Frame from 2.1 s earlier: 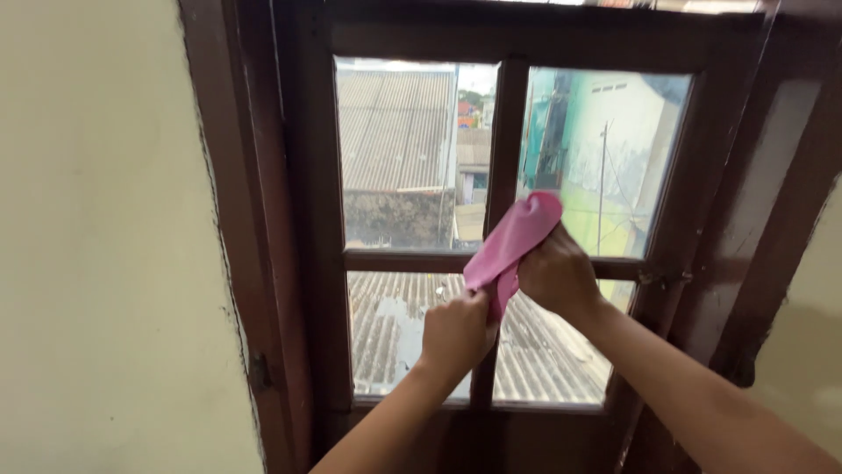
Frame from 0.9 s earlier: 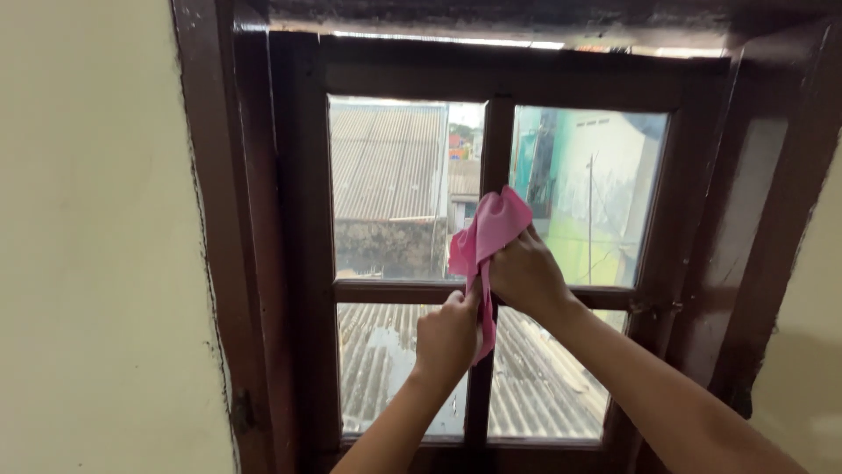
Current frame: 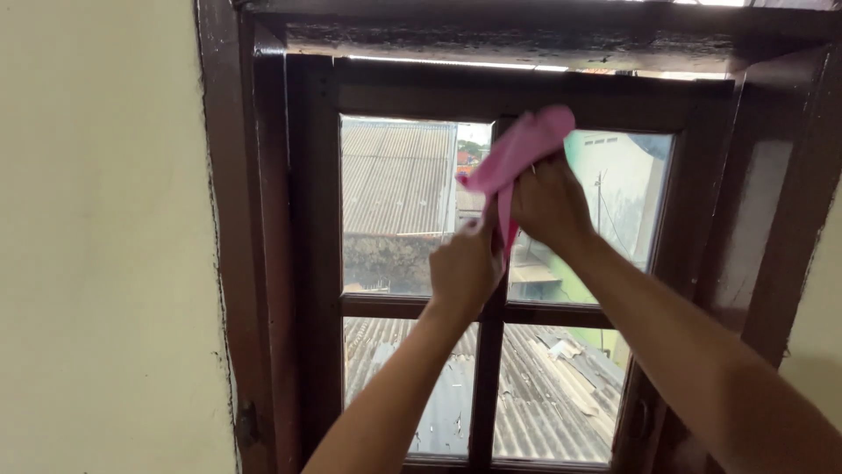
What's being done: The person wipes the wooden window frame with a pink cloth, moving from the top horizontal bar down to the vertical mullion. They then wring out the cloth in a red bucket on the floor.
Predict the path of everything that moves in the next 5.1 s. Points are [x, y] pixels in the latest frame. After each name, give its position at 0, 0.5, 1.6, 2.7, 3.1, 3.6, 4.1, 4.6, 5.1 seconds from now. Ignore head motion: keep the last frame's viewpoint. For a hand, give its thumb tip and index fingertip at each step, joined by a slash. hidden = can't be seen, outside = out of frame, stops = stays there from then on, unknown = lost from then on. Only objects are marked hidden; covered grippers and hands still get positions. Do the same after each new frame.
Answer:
pink cloth: [516, 154] [501, 111] [511, 159] [536, 150] [526, 261] [533, 238] [538, 69] [510, 149] [497, 275]
left hand: [499, 246]/[500, 217] [488, 208]/[489, 183] [509, 191]/[494, 164] [521, 170]/[515, 150] [515, 281]/[513, 258] [512, 263]/[506, 242] [506, 90]/[508, 75] [508, 173]/[502, 160] [499, 300]/[497, 287]
right hand: [507, 186]/[516, 182] [497, 154]/[504, 151] [515, 205]/[520, 195] [537, 180]/[539, 191] [520, 299]/[527, 302] [534, 269]/[532, 268] [528, 108]/[518, 109] [519, 184]/[515, 180] [510, 309]/[502, 300]

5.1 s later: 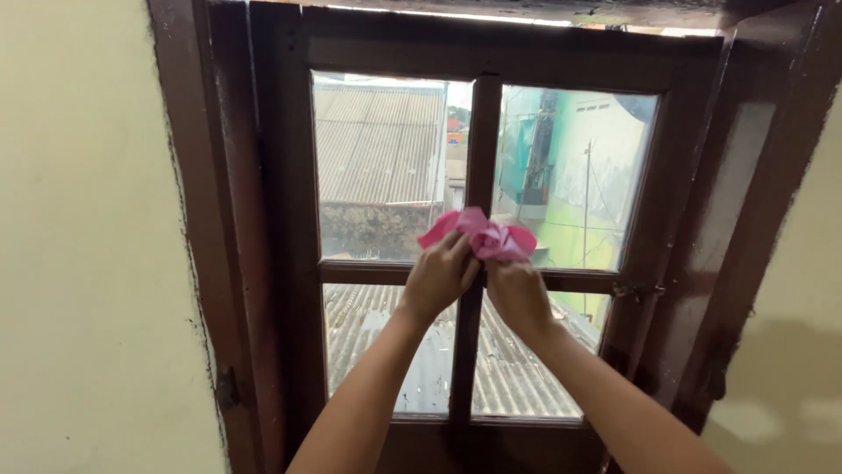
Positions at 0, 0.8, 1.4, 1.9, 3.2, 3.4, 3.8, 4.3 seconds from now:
pink cloth: [479, 236] [511, 47] [482, 115] [477, 251] [481, 73] [474, 133] [467, 256] [481, 247]
left hand: [479, 259]/[478, 246] [494, 88]/[487, 66] [478, 158]/[470, 154] [472, 293]/[468, 289] [474, 118]/[474, 110] [466, 177]/[462, 173] [464, 293]/[457, 287] [477, 284]/[478, 264]
right hand: [490, 269]/[483, 260] [517, 98]/[511, 94] [498, 154]/[497, 154] [497, 283]/[495, 282] [491, 111]/[495, 113] [484, 170]/[491, 167] [482, 285]/[486, 282] [483, 265]/[484, 257]

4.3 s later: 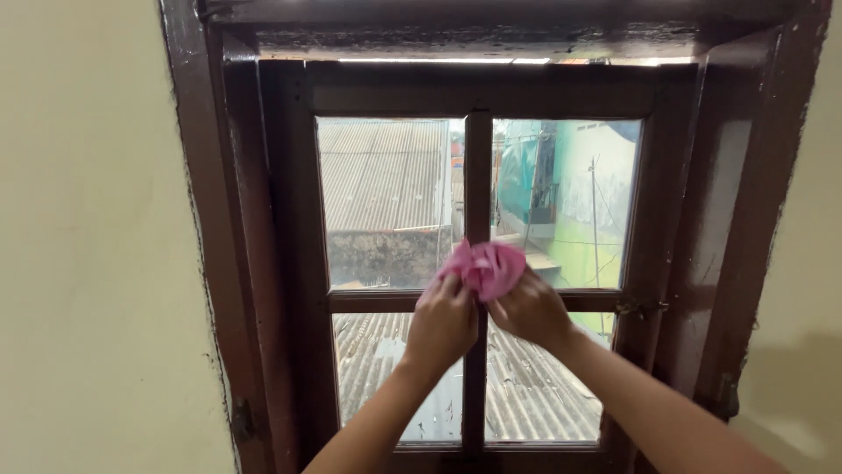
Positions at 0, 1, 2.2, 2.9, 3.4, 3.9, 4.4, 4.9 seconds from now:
pink cloth: [479, 269] [469, 86] [475, 318] [477, 79] [486, 112] [481, 256] [484, 316] [492, 122]
left hand: [477, 305]/[477, 285] [465, 128]/[473, 114] [463, 353]/[466, 343] [460, 120]/[465, 110] [456, 163]/[462, 161] [463, 300]/[466, 298] [463, 352]/[466, 351] [467, 172]/[472, 153]
right hand: [481, 286]/[482, 278] [478, 128]/[482, 126] [485, 341]/[481, 329] [482, 119]/[492, 109] [485, 173]/[493, 167] [494, 297]/[499, 294] [478, 342]/[485, 329] [484, 160]/[491, 142]

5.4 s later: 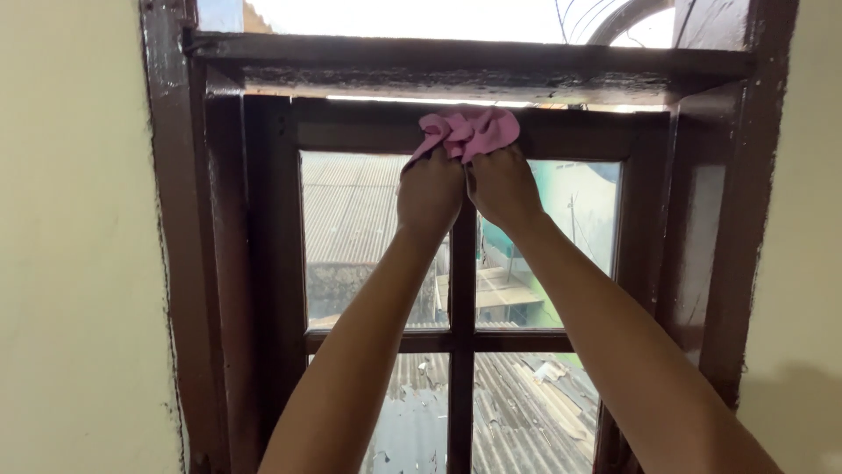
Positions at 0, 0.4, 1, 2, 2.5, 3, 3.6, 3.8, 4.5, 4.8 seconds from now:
pink cloth: [467, 133] [461, 236] [456, 359] [453, 134] [442, 255] [432, 344] [434, 432] [439, 470] outside outside
left hand: [444, 176]/[449, 175] [444, 280]/[447, 280] [438, 406]/[448, 414] [436, 181]/[438, 174] [425, 305]/[428, 304] [416, 391]/[415, 395] outside/[431, 463] outside/[414, 454] outside outside
right hand: [452, 180]/[457, 169] [468, 274]/[472, 268] [465, 382]/[459, 361] [441, 171]/[448, 162] [448, 278]/[455, 270] [430, 362]/[439, 360] [446, 461]/[447, 457] outside outside outside

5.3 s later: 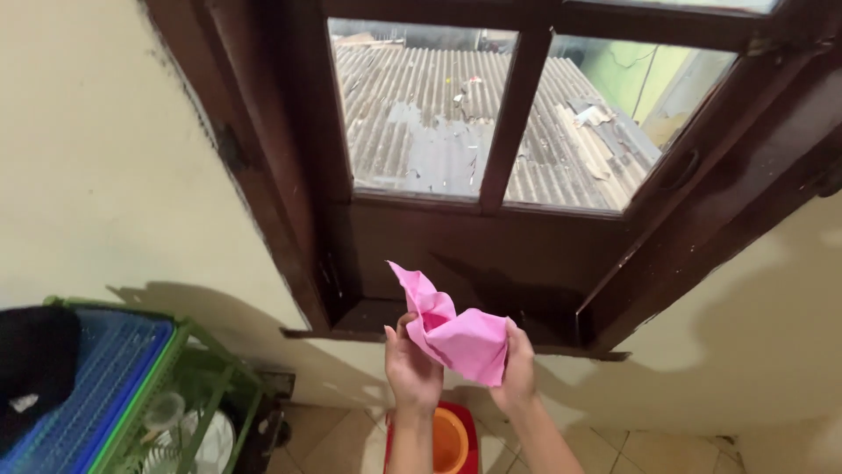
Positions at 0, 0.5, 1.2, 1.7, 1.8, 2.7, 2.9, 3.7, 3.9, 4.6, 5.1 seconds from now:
pink cloth: [451, 332] [428, 348] [427, 361] [446, 403] [445, 408] [441, 427] [438, 427] [427, 420] stops
left hand: [386, 326]/[416, 318] [392, 362]/[401, 329] [408, 377]/[416, 344] [426, 420]/[417, 391] [435, 433]/[423, 404] [412, 416]/[430, 419] [404, 417]/[432, 419] [418, 420]/[433, 420] [420, 422]/[433, 420] [421, 424]/[428, 415] [434, 439]/[419, 411]
right hand: [503, 322]/[485, 325] [464, 374]/[459, 376] [433, 413]/[449, 369] [456, 403]/[458, 385] [455, 408]/[455, 390] [439, 434]/[449, 407] [437, 438]/[452, 410] [425, 430]/[430, 416] [431, 410]/[430, 414] [438, 411]/[432, 409] [439, 400]/[431, 402]

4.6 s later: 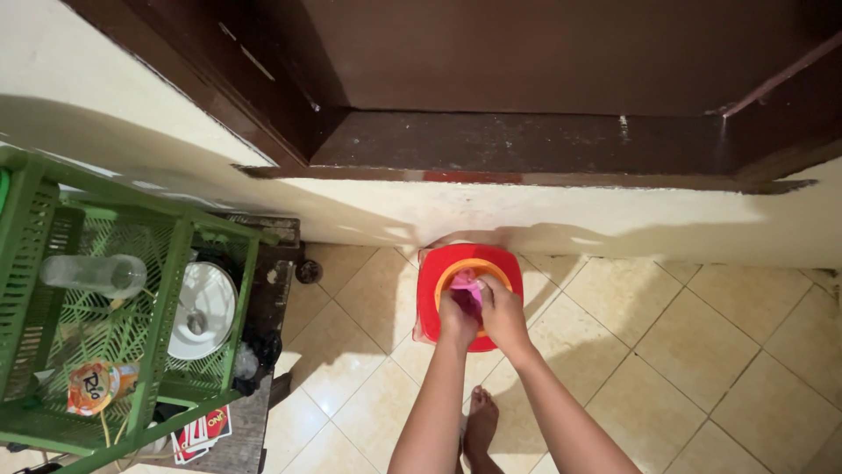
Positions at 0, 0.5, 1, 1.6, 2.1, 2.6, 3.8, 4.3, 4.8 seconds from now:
left hand: [457, 288]/[467, 278] [474, 317]/[453, 280] [478, 319]/[469, 288] [465, 321]/[457, 298] [459, 310]/[452, 302] [459, 314]/[452, 285] [475, 311]/[472, 296] stops
right hand: [481, 283]/[473, 278] [484, 273]/[470, 274] [480, 268]/[468, 274] [488, 268]/[480, 266] [481, 324]/[480, 284] [488, 296]/[488, 281] [472, 314]/[460, 276] [472, 317]/[464, 270] [491, 319]/[488, 284]

